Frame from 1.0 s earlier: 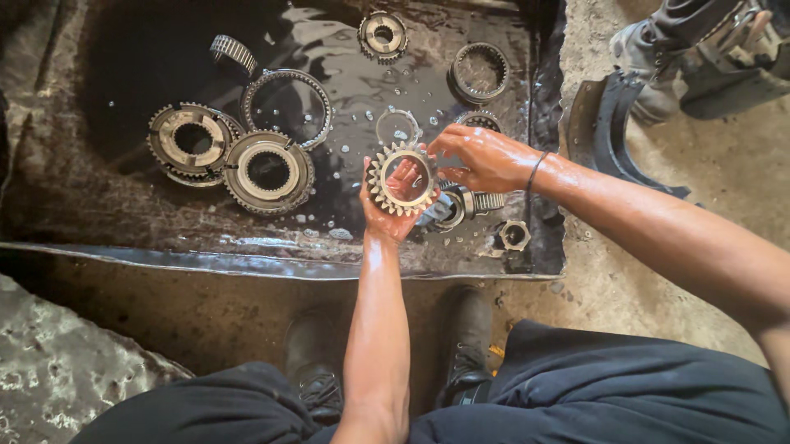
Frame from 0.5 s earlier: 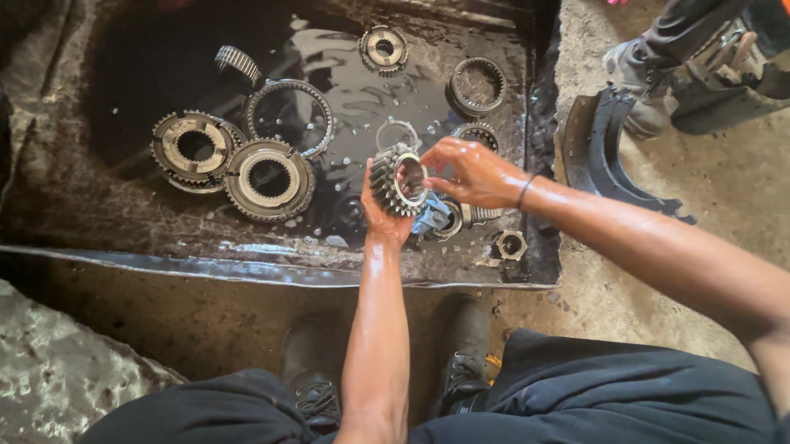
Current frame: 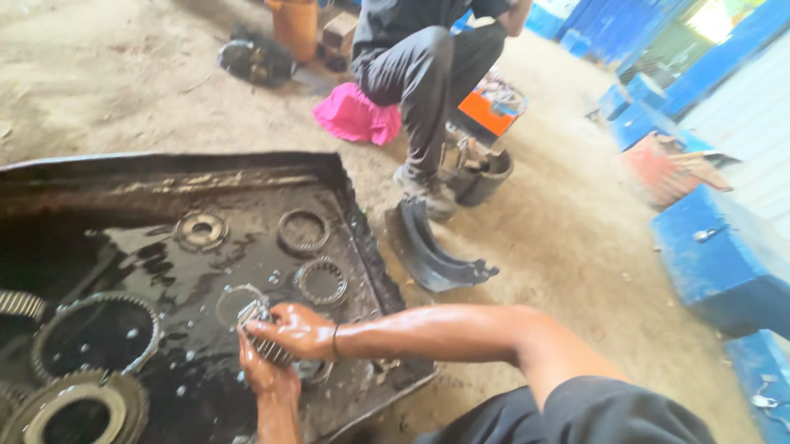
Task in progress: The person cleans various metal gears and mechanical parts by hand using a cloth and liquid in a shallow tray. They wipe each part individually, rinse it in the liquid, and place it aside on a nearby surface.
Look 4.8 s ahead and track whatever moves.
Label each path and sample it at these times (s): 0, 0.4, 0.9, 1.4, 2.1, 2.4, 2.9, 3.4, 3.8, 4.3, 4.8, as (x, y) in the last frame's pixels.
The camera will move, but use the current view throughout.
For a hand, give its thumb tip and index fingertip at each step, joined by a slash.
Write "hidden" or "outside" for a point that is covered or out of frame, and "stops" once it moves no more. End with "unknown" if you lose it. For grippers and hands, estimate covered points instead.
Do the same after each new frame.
small steel helical gear: (265, 335) (282, 336) (269, 325) (239, 364) (196, 396) (183, 397) (184, 369) (115, 422) outside outside outside
left hand: (237, 330)/(254, 312) (252, 333)/(271, 317) (224, 332)/(235, 334) (204, 349)/(193, 376) outside/(175, 393) outside/(166, 408) (167, 395)/(153, 357) (61, 399)/(108, 395) outside outside outside
right hand: (247, 330)/(266, 328) (265, 327)/(286, 321) (259, 314)/(287, 336) (220, 313)/(240, 364) (179, 341)/(209, 385) (169, 342)/(191, 392) (144, 342)/(183, 381) (68, 357)/(102, 397) outside (154, 442)/(125, 411) unknown

